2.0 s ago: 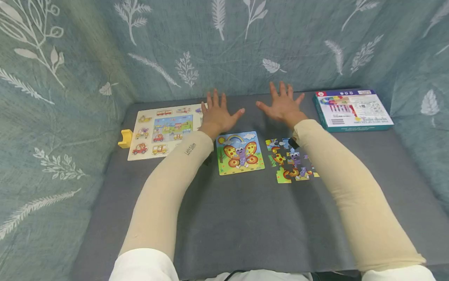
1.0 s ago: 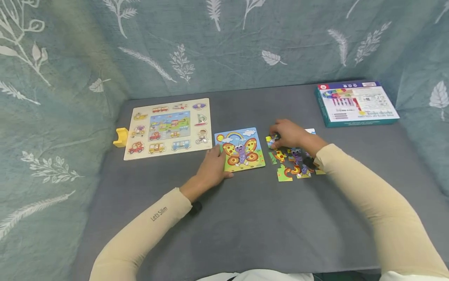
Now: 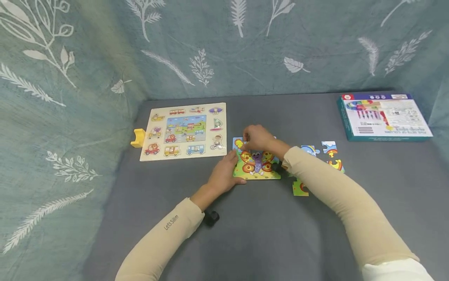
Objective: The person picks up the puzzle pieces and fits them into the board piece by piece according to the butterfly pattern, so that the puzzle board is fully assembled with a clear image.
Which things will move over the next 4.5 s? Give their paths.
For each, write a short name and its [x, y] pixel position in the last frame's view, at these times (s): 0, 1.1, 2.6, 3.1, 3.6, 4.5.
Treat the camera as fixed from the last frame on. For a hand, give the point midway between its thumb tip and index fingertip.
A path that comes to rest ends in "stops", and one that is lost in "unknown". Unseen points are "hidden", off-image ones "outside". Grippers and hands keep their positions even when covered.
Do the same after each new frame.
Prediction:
rainbow sky puzzle piece: [308, 151] [305, 150] [251, 144] [255, 143] stops
cloud corner puzzle piece: [329, 148] [329, 148] [329, 148] [329, 148] [328, 147] [270, 140]
right hand: [236, 146] [293, 146] [245, 141] [252, 135] [315, 144] [259, 141]

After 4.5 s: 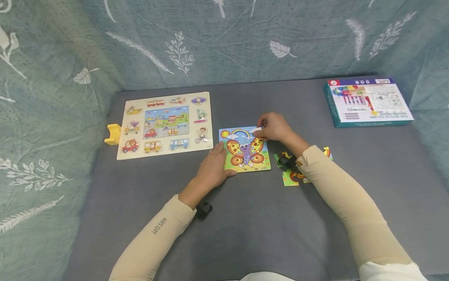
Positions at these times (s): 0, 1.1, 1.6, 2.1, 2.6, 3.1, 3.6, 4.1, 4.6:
green-edged spotted wing puzzle piece: [280, 158] [283, 160] [278, 151] [234, 148] [230, 147] stops
right hand: [247, 132] [266, 148] [268, 151] [229, 143] [224, 145] [224, 147] [224, 145] [241, 138] [292, 155]

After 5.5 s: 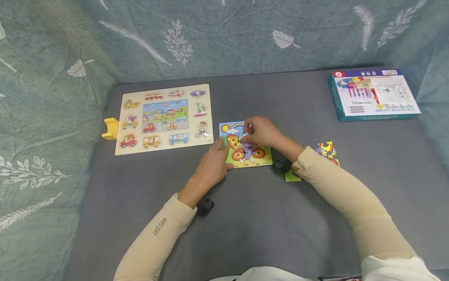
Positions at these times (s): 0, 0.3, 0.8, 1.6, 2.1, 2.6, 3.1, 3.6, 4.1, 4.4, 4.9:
yellow spotted wing puzzle piece: [326, 149] [326, 149] [326, 149] [324, 145] [261, 140] stops
green grass corner puzzle piece: [293, 176] [293, 176] [293, 176] [293, 176] [293, 176] [293, 176] [293, 176] [293, 173] [262, 155] [235, 155] [231, 154]
right hand: [235, 138] [237, 140] [247, 140] [311, 145] [255, 139] [251, 134] [253, 139] [284, 172] [258, 159] [230, 154] [224, 153]

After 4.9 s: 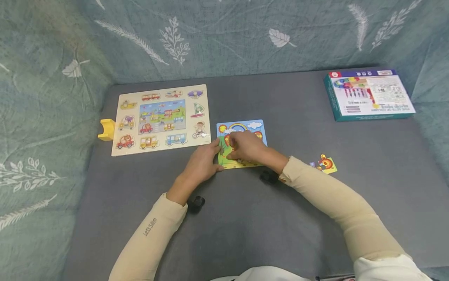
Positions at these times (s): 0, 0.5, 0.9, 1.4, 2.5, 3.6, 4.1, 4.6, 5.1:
butterfly lower body puzzle piece: [314, 165] [314, 165] hidden hidden [256, 152] [246, 155] [244, 158] stops
orange wing corner puzzle piece: [328, 164] [328, 164] [328, 164] [328, 164] [328, 164] [328, 164] [329, 164] [329, 161] [266, 152]
right hand: [222, 153] [221, 154] [222, 156] [254, 153] [252, 150] [243, 143] [311, 156] [312, 160] [261, 147]

